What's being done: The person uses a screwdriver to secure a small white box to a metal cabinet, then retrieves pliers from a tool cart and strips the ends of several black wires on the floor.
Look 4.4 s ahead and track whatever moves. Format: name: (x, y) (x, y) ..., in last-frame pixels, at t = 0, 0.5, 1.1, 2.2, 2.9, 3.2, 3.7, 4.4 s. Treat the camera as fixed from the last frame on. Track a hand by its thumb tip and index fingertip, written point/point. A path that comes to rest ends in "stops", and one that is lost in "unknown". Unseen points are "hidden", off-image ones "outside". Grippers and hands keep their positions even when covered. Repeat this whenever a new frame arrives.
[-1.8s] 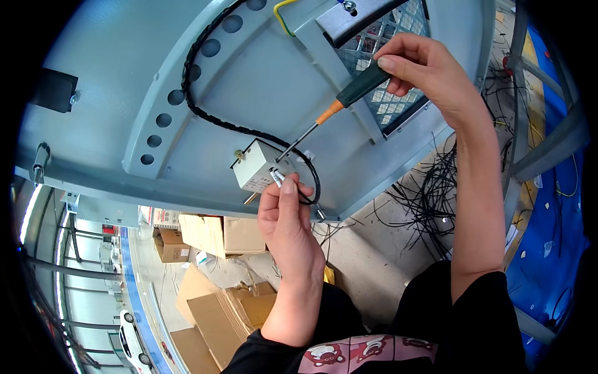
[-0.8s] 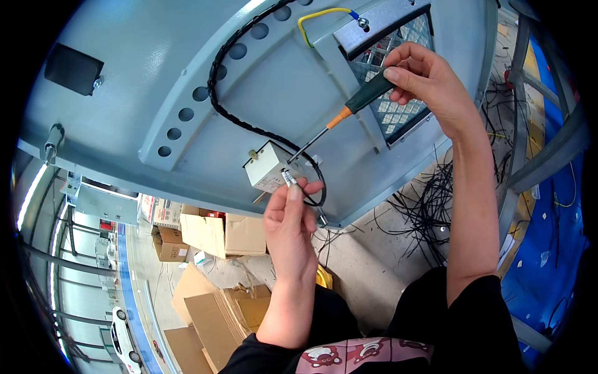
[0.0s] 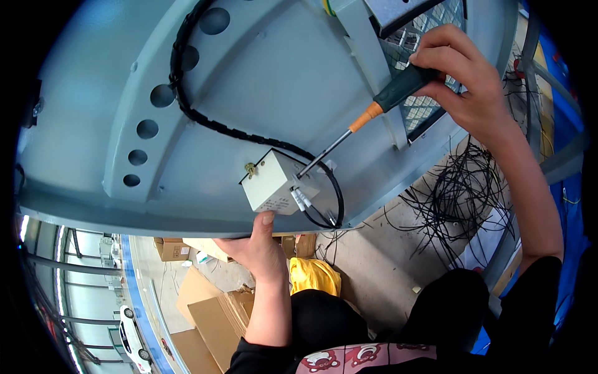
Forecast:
green and orange screwdriver: (371, 111) (374, 124) (379, 130) (383, 136) (414, 118) (406, 123) (413, 121) (391, 129)
gray metal cabinet door: (210, 93) (212, 86) (211, 93) (214, 98) (207, 87) (204, 82) (197, 79) (215, 92)
left hand: (264, 209)/(220, 200) (260, 224)/(224, 211) (262, 228)/(225, 210) (266, 231)/(226, 216) (303, 210)/(254, 203) (310, 213)/(254, 199) (308, 211)/(247, 203) (303, 214)/(253, 209)
right hand: (421, 89)/(416, 64) (431, 106)/(424, 74) (418, 124)/(411, 100) (433, 127)/(419, 98) (464, 109)/(450, 75) (449, 107)/(440, 82) (446, 88)/(438, 86) (417, 113)/(421, 95)

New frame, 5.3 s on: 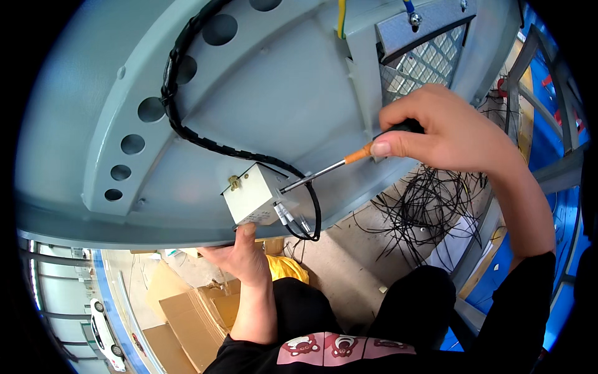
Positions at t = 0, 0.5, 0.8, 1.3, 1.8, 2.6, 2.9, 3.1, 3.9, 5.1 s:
green and orange screwdriver: (363, 152) (366, 145) (360, 150) (399, 138) (360, 189) (341, 197) (334, 192) (328, 202) (377, 200) (361, 212)
black wrapped cable: (180, 131) (180, 131) (180, 131) (180, 131) (270, 95) (244, 92) (241, 91) (243, 86) (314, 123) hidden
gray metal cabinet door: (206, 89) (203, 89) (203, 91) (214, 84) (232, 77) (217, 83) (214, 86) (220, 79) (244, 139) (265, 157)
left hand: (246, 222)/(202, 212) (252, 218)/(202, 208) (250, 220)/(201, 208) (234, 210)/(216, 196) (232, 201)/(219, 192) (227, 200)/(214, 191) (230, 202)/(213, 193) (230, 200)/(218, 191) (253, 197)/(236, 192) (272, 184)/(247, 179)
right hand: (382, 156)/(405, 139) (382, 151)/(401, 122) (380, 149)/(400, 132) (410, 151)/(427, 138) (304, 219)/(305, 227) (292, 212)/(289, 219) (299, 209)/(305, 220) (305, 213)/(320, 221) (342, 195)/(347, 184) (336, 208)/(341, 181)

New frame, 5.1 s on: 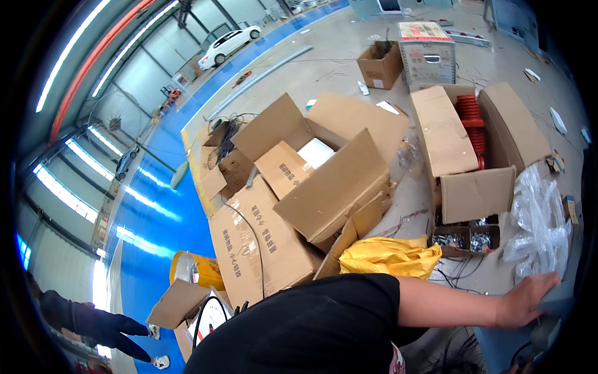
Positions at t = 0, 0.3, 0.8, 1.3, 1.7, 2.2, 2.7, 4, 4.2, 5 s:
left hand: (542, 311)/(550, 291) (544, 312)/(553, 294) (540, 308)/(552, 290) (544, 316)/(553, 298) (546, 313)/(547, 301) (536, 309)/(549, 292) (525, 330)/(544, 312) (526, 332)/(544, 313) (526, 332)/(546, 315) (538, 302)/(548, 281)
right hand: (517, 360)/(529, 359) (520, 364)/(518, 367) (502, 366)/(503, 362) (512, 365)/(508, 370) (518, 365)/(518, 362) (529, 355)/(525, 354) unknown

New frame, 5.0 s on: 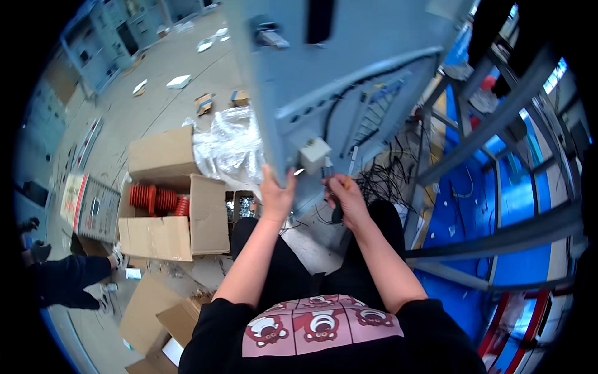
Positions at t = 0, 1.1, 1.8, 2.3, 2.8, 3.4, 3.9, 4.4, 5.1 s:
green and orange screwdriver: (346, 182) (341, 174) (346, 167) (338, 177) (327, 169) (332, 163) (331, 163) (328, 165) (322, 162)
black wrapped cable: (335, 105) (307, 101) (309, 100) (309, 100) (284, 96) (298, 99) (284, 99) (285, 95) (293, 94)
gray metal cabinet door: (346, 56) (330, 80) (330, 80) (329, 83) (328, 79) (327, 76) (327, 78) (402, 92) (402, 92)
left hand: (295, 171)/(281, 162) (278, 170)/(268, 162) (280, 172)/(268, 162) (278, 173)/(269, 165) (277, 172)/(267, 165) (277, 172)/(268, 166) (278, 172)/(266, 164) (312, 209)/(323, 190) (312, 167)/(316, 162)
right hand: (334, 179)/(329, 184) (328, 172)/(321, 179) (329, 175)/(326, 180) (329, 178)/(331, 174) (315, 172)/(314, 168) (325, 163)/(323, 153) (314, 167)/(313, 170) (314, 169)/(315, 174) (308, 166)/(309, 174)

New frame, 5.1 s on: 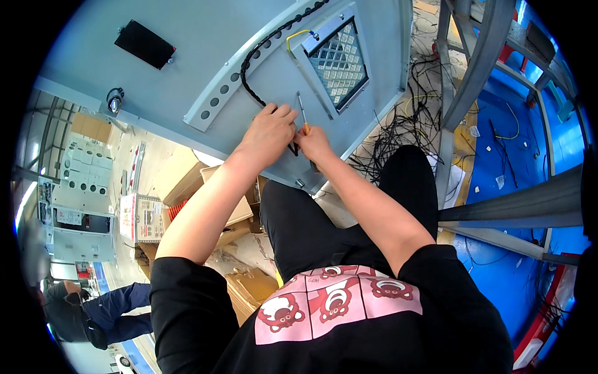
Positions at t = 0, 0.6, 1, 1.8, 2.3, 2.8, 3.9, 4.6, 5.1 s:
green and orange screwdriver: (306, 128) (310, 128) (308, 130) (306, 129) (308, 135) (309, 140) (305, 134) (320, 133) (361, 328)
gray metal cabinet door: (229, 51) (229, 51) (229, 51) (229, 51) (229, 51) (229, 51) (229, 51) (237, 60) (240, 61)
left hand: (279, 139)/(283, 132) (275, 141)/(294, 116) (270, 141)/(291, 109) (267, 133)/(286, 108) (288, 156)/(292, 144) (295, 146)/(294, 131) (278, 134)/(284, 129) (211, 124)/(189, 119) (208, 124)/(195, 124)
right hand: (292, 136)/(298, 144) (294, 136)/(296, 139) (294, 137)/(295, 136) (289, 135)/(291, 137) (295, 141)/(291, 138) (292, 149)/(290, 141) (301, 143)/(299, 135) (301, 138)/(302, 141) outside

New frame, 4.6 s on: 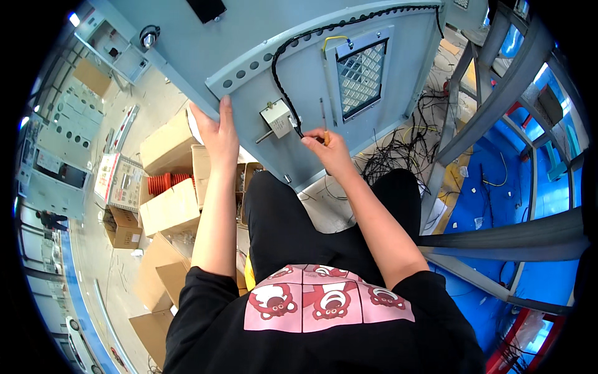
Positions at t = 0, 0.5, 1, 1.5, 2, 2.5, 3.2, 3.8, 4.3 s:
green and orange screwdriver: (326, 137) (427, 291) (410, 283) (307, 74) (344, 204) (334, 213) (329, 131) outside (355, 15)
gray metal cabinet door: (280, 42) (285, 43) (284, 27) (295, 12) (282, 13) (264, 9) outside outside (271, 39)
left hand: (229, 97)/(207, 85) (226, 96)/(212, 93) (225, 98)/(212, 94) (221, 92)/(202, 87) (199, 69)/(185, 64) (206, 73)/(196, 71) (215, 78)/(203, 73) (231, 73)/(210, 65) (231, 66)/(214, 64)
right hand: (307, 137)/(306, 139) (401, 365)/(272, 372) (388, 361)/outside (303, 67)/(295, 43) (331, 186)/(321, 193) (321, 209)/(320, 205) (350, 175)/(351, 166) (284, 8)/(278, 2) (334, 24)/(333, 20)

